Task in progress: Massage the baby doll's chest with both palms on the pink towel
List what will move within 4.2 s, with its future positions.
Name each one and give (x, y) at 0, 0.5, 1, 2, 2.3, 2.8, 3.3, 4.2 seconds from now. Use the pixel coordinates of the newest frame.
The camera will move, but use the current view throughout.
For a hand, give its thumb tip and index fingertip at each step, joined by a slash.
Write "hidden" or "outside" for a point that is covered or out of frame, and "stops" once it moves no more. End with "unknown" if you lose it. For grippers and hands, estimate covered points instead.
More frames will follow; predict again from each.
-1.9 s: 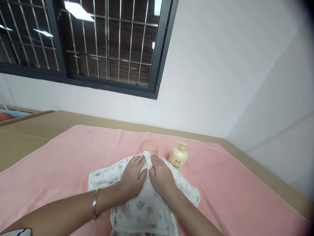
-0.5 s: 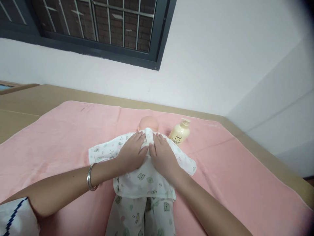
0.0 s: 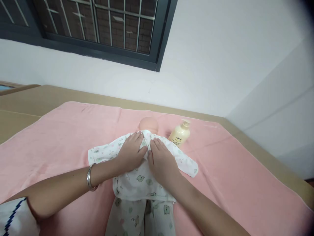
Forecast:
left hand: (145, 146)/(146, 136) (146, 147)/(146, 135) (145, 148)/(149, 137) (146, 144)/(149, 136) (143, 144)/(144, 133) (142, 144)/(145, 135) (164, 137)/(167, 130) (158, 124)/(163, 127)
right hand: (151, 148)/(151, 139) (152, 144)/(152, 134) (153, 146)/(150, 138) (152, 145)/(150, 135) (153, 143)/(154, 131) (150, 147)/(148, 136) (183, 132)/(181, 115) (174, 125)/(181, 117)

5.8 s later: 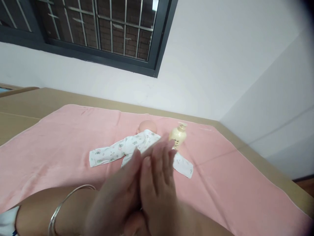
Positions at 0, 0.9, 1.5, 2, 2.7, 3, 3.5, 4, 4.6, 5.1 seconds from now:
baby doll in white patterned pajamas: (141, 144) (146, 175) (145, 176) (145, 175) (148, 176) (145, 177) (145, 176) (145, 174) (143, 167) (144, 168)
left hand: (137, 142)/(159, 131) (141, 143)/(144, 135) (142, 145)/(144, 136) (144, 144)/(144, 136) (146, 156)/(150, 144) (144, 149)/(146, 138) (144, 145)/(146, 136) (146, 147)/(148, 138) (142, 141)/(143, 132) (142, 145)/(144, 135)
right hand: (120, 198)/(129, 159) (149, 147)/(151, 138) (149, 149)/(150, 139) (149, 151)/(150, 142) (151, 145)/(151, 138) (148, 152)/(148, 142) (147, 152)/(148, 140) (150, 143)/(147, 137) (147, 137)/(147, 130) (147, 142)/(147, 135)

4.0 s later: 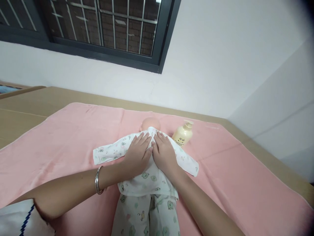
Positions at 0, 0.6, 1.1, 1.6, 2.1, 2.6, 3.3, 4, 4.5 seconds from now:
baby doll in white patterned pajamas: (150, 173) (147, 165) (148, 167) (147, 166) (146, 167) (146, 166) (148, 167) (146, 167) (145, 167)
left hand: (150, 146)/(152, 136) (146, 139)/(147, 131) (146, 144)/(148, 133) (146, 141)/(149, 130) (144, 136)/(147, 129) (144, 137)/(147, 130) (145, 142)/(148, 133) (145, 139)/(148, 131) (144, 137)/(146, 131)
right hand: (155, 142)/(151, 136) (151, 136)/(151, 128) (152, 140)/(151, 133) (153, 141)/(152, 134) (150, 145)/(152, 134) (149, 146)/(150, 134) (151, 140)/(152, 130) (151, 144)/(152, 135) (151, 145)/(153, 136)

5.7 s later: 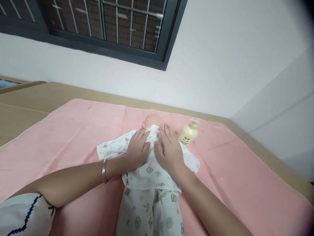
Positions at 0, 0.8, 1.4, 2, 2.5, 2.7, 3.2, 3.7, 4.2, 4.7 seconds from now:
left hand: (147, 141)/(150, 132) (177, 113)/(182, 123) (176, 111)/(184, 121) (154, 129)/(176, 142) (158, 137)/(187, 150) (149, 129)/(175, 135) (155, 136)/(178, 144) (150, 130)/(155, 123) (148, 138)/(152, 130) (150, 139)/(150, 131)
right hand: (155, 141)/(156, 128) (197, 130)/(194, 117) (188, 131)/(189, 118) (130, 182)/(146, 143) (152, 162)/(164, 131) (120, 212)/(129, 162) (138, 172)/(142, 139) (145, 153)/(143, 139) (152, 147)/(150, 136) (155, 144)/(159, 134)

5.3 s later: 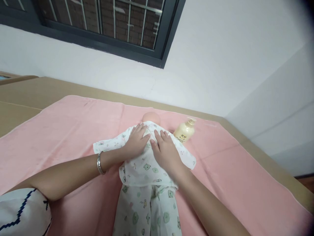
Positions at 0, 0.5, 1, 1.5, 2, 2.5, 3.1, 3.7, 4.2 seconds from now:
left hand: (149, 134)/(148, 127) (149, 140)/(150, 129) (151, 143)/(149, 131) (149, 139)/(147, 129) (149, 135)/(148, 126) (150, 139)/(151, 129) (149, 139)/(152, 129) (152, 147)/(154, 136) (150, 144)/(153, 134)

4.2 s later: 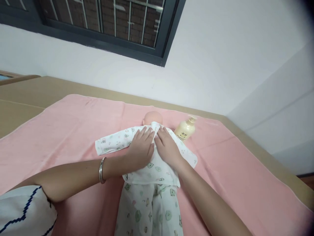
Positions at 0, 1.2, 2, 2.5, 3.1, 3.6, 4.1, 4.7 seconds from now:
left hand: (151, 142)/(154, 132) (149, 133)/(148, 125) (151, 143)/(154, 133) (151, 139)/(150, 129) (152, 141)/(153, 131) (147, 136)/(150, 129) (148, 134)/(151, 127) (175, 103)/(184, 110)
right hand: (156, 137)/(152, 130) (154, 140)/(154, 130) (157, 134)/(161, 126) (156, 137)/(154, 129) (156, 135)/(154, 128) (157, 136)/(157, 126) (154, 138)/(155, 125) (190, 125)/(191, 115)

